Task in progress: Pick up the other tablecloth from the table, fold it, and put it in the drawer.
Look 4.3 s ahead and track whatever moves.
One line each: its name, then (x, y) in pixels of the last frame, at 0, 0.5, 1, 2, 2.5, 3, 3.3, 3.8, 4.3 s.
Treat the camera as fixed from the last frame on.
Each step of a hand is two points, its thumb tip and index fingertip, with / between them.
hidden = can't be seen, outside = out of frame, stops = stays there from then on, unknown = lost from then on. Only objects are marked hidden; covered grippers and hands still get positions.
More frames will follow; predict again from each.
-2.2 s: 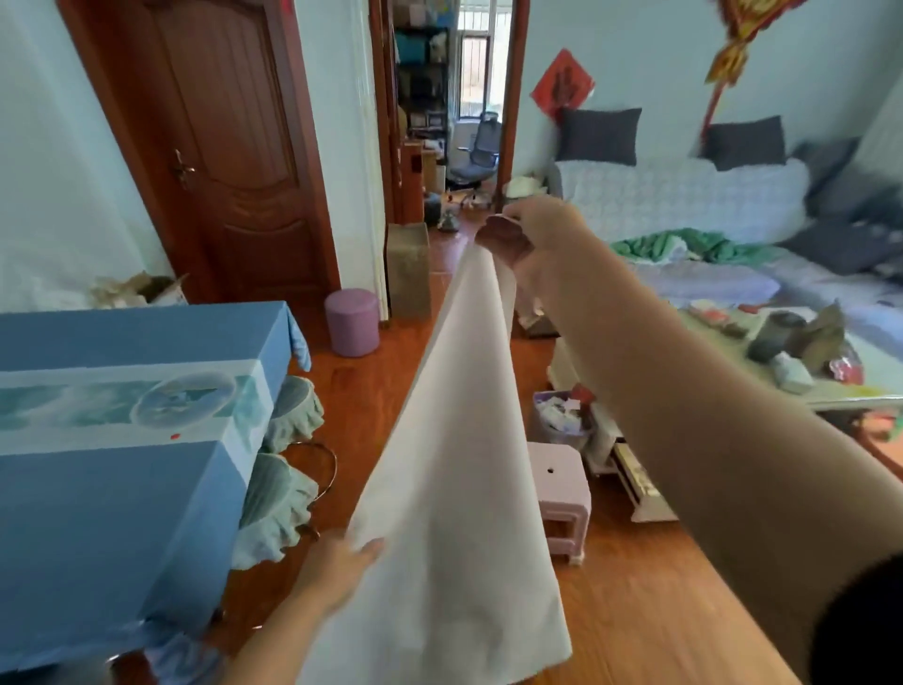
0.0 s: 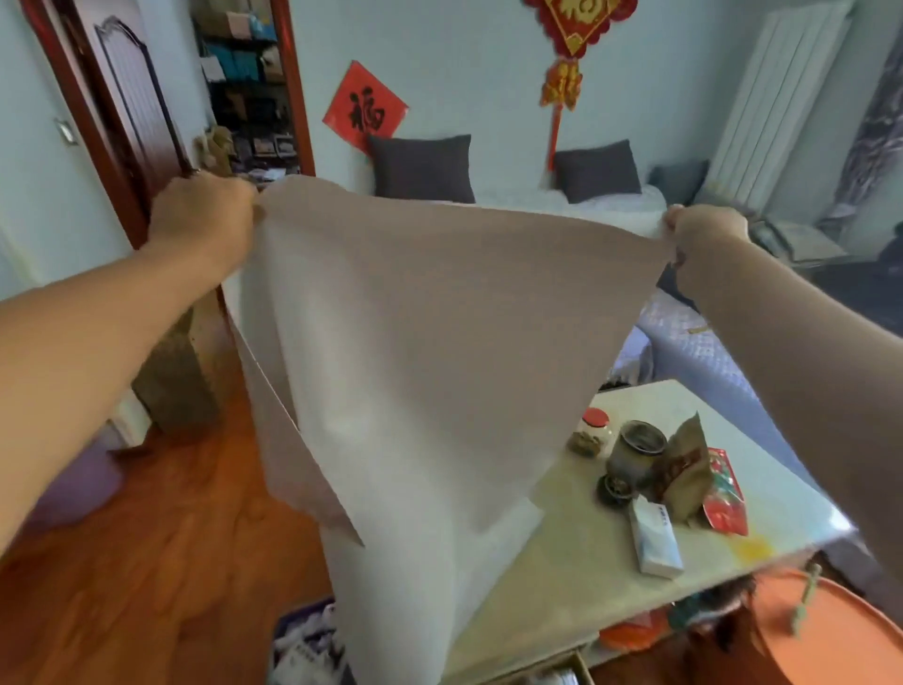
white marble-patterned tablecloth with gold lettering: (430, 381) (493, 316) (500, 308) (463, 477) (477, 555) (492, 573) (476, 519) (353, 332) (423, 258)
left hand: (244, 208)/(237, 216) (213, 164)/(195, 174) (334, 149)/(304, 138) (350, 365)/(350, 367) (361, 621)/(404, 584) outside/(413, 636) (354, 608)/(364, 547) (192, 354)/(206, 350) (376, 98)/(357, 78)
right hand: (669, 213)/(674, 211) (686, 66)/(695, 98) (659, 125)/(662, 124) (592, 403)/(588, 404) (607, 600)/(609, 617) (602, 627)/(601, 636) (558, 472)/(562, 488) (448, 100)/(449, 94) (395, 12)/(391, 21)

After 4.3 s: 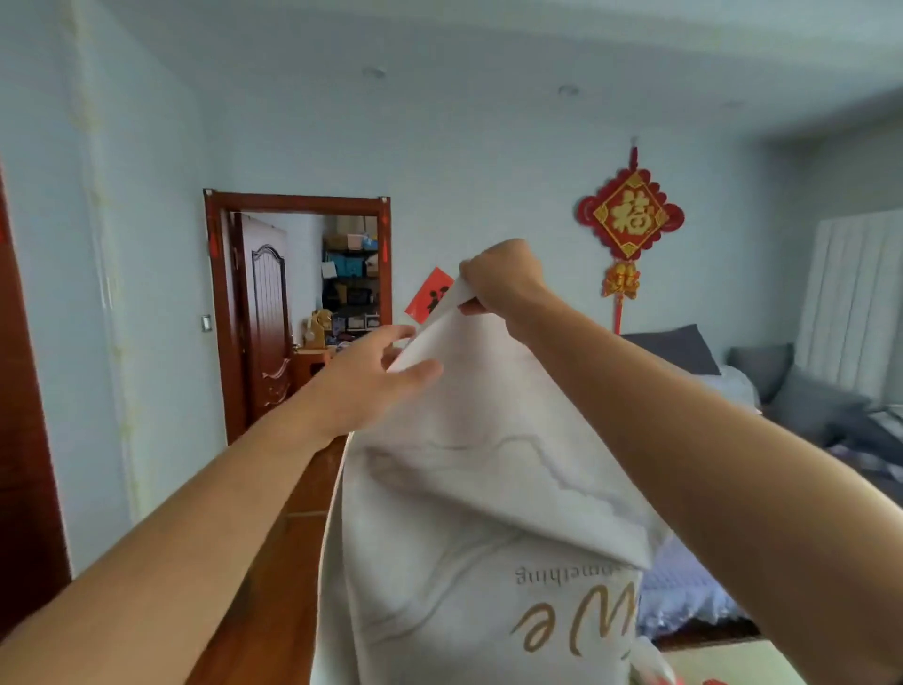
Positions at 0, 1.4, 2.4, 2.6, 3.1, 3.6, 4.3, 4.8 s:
white marble-patterned tablecloth with gold lettering: (487, 516) (606, 594) (576, 611) (582, 615) (576, 626) (507, 544) (496, 516) (477, 587)
left hand: (446, 355)/(431, 329) (526, 424)/(509, 395) (459, 389)/(455, 394) (458, 384)/(455, 387) (420, 388)/(419, 388) (286, 394)/(280, 391) (315, 372)/(287, 347) (496, 339)/(484, 364)
right hand: (471, 276)/(467, 283) (584, 425)/(590, 434) (764, 592)/(758, 543) (813, 595)/(822, 564) (855, 639)/(859, 645) (692, 364)/(707, 382) (629, 328)/(630, 344) (544, 320)/(534, 296)

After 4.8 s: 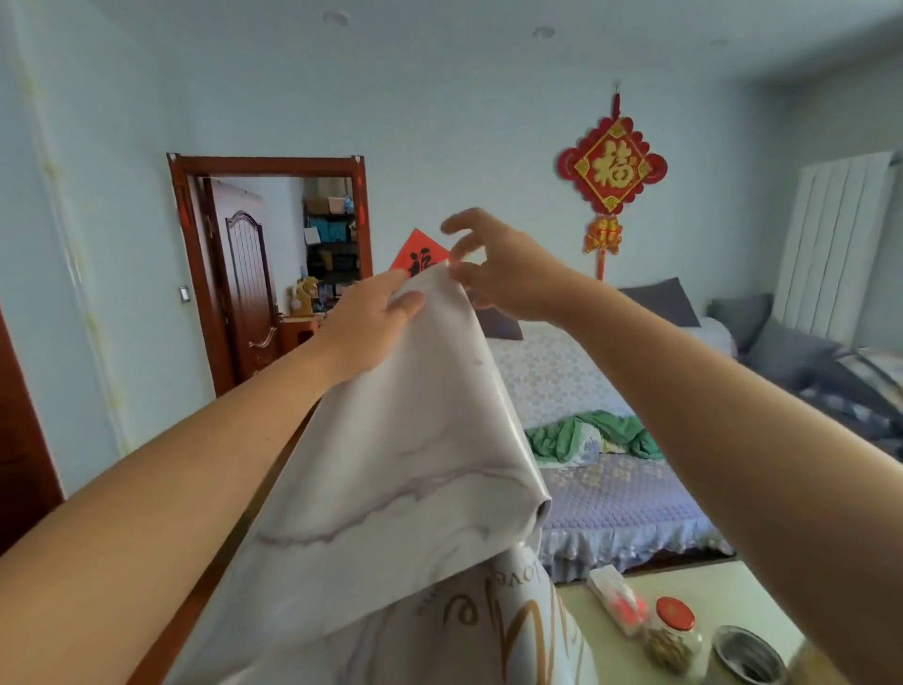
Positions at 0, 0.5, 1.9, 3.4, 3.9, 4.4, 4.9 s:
white marble-patterned tablecloth with gold lettering: (402, 516) (433, 539) (351, 560) (361, 476) (379, 531) (395, 485) (391, 464)
left hand: (422, 293)/(413, 317) (466, 302)/(434, 329) (285, 294)/(262, 293) (312, 451)/(325, 444) (406, 428)/(384, 359) (324, 525)/(325, 524) (240, 363)/(211, 381)
right hand: (462, 272)/(456, 250) (491, 648)/(554, 590) (556, 641)/(571, 669) (387, 245)/(355, 239) (406, 310)/(386, 311) (435, 244)/(411, 240) (536, 263)/(524, 251)

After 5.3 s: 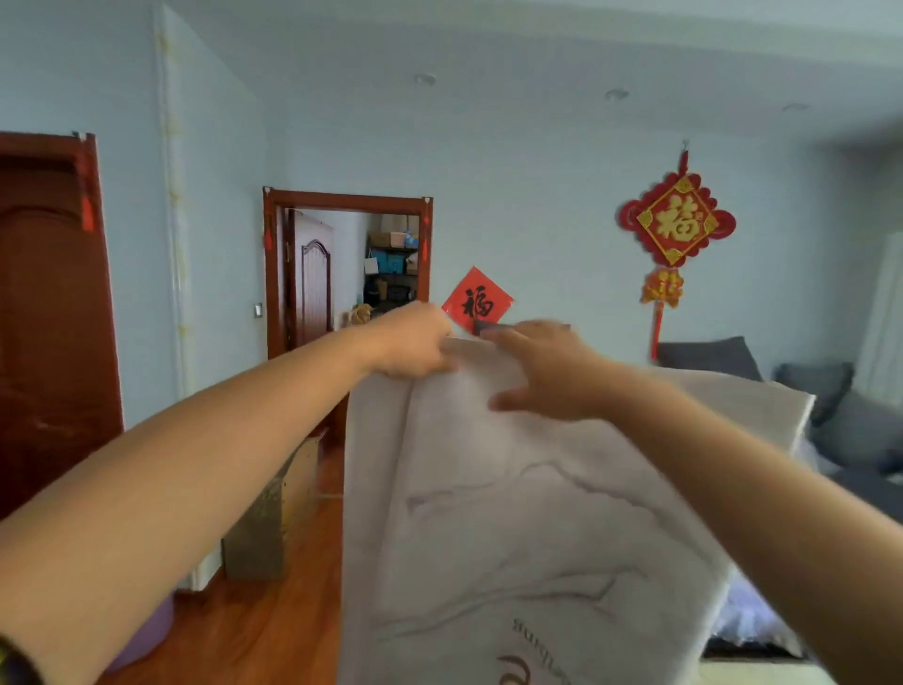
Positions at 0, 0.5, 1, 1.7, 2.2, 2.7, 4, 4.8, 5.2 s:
white marble-patterned tablecloth with gold lettering: (536, 523) (539, 529) (544, 526) (505, 504) (474, 484) (461, 431) outside outside outside
left hand: (459, 366)/(438, 377) (410, 379)/(424, 375) (455, 358)/(474, 355) (366, 310)/(378, 333) (287, 277)/(293, 304) (324, 296)/(321, 300) outside outside outside
right hand: (491, 393)/(485, 331) (520, 366)/(493, 330) (507, 344)/(544, 361) (601, 408)/(637, 404) (677, 373)/(694, 365) (604, 305)/(609, 311) outside outside outside

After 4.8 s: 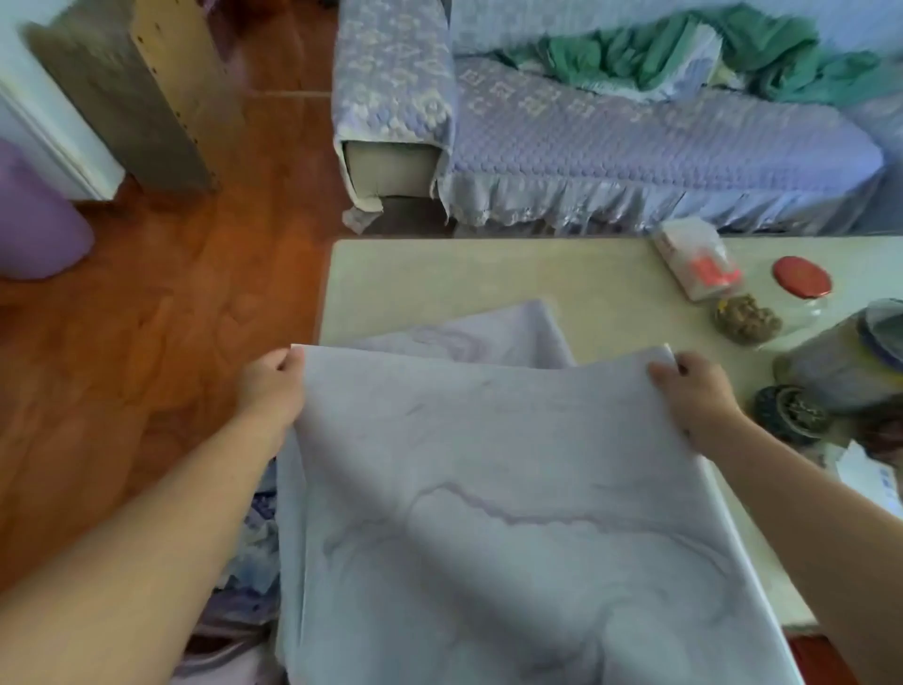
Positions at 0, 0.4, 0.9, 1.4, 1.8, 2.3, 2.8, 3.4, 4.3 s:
white marble-patterned tablecloth with gold lettering: (501, 516) (478, 508) (464, 513) (464, 473) (532, 505) (655, 595) (515, 495) (485, 508) (533, 529)
left hand: (299, 352)/(308, 368) (312, 429)/(318, 451) (274, 556)/(259, 556) (579, 507)/(615, 489) (589, 633)/(607, 654) (794, 558)/(882, 519) (488, 630)/(429, 589) outside (189, 659)/(224, 673)
right hand: (648, 367)/(650, 383) (619, 468)/(629, 464) (628, 555)/(632, 541) (673, 637)/(670, 628) outside/(681, 669) (723, 655)/(713, 629) (700, 576)/(711, 604) (697, 597)/(695, 606) (827, 571)/(827, 609)

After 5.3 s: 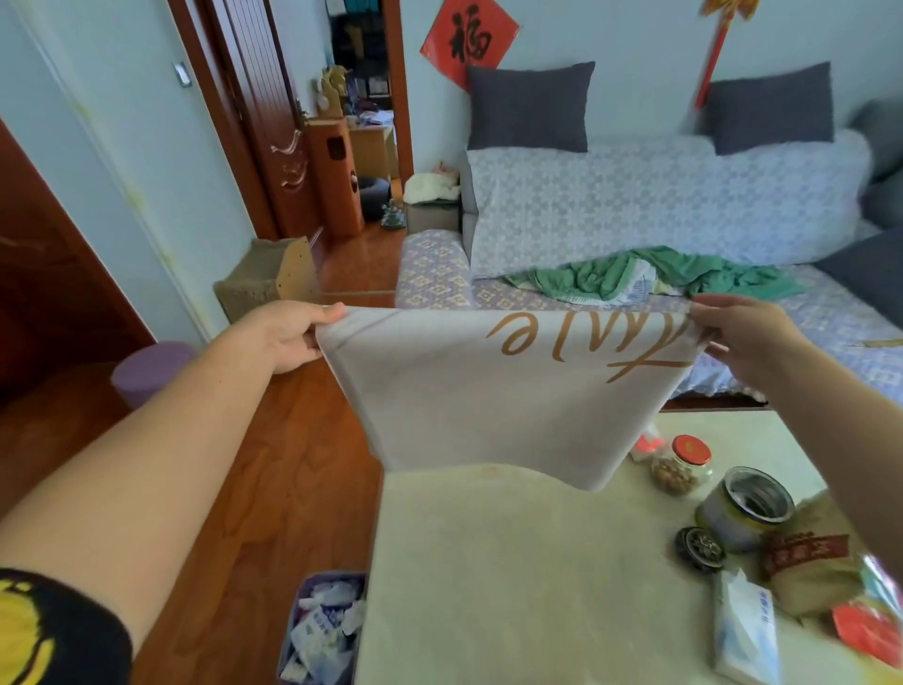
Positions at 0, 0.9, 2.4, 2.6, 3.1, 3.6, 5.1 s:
white marble-patterned tablecloth with gold lettering: (508, 388) (487, 445) (504, 589) (506, 600) (508, 607) (503, 598) (507, 578)
left hand: (346, 316)/(347, 313) (313, 310)/(310, 305) outside outside (451, 626)/(453, 591) outside/(463, 668) (453, 584)/(441, 559)
right hand: (688, 311)/(687, 300) (671, 313)/(667, 305) outside outside (566, 556)/(569, 528) (620, 651)/(594, 599) (613, 561)/(628, 584)

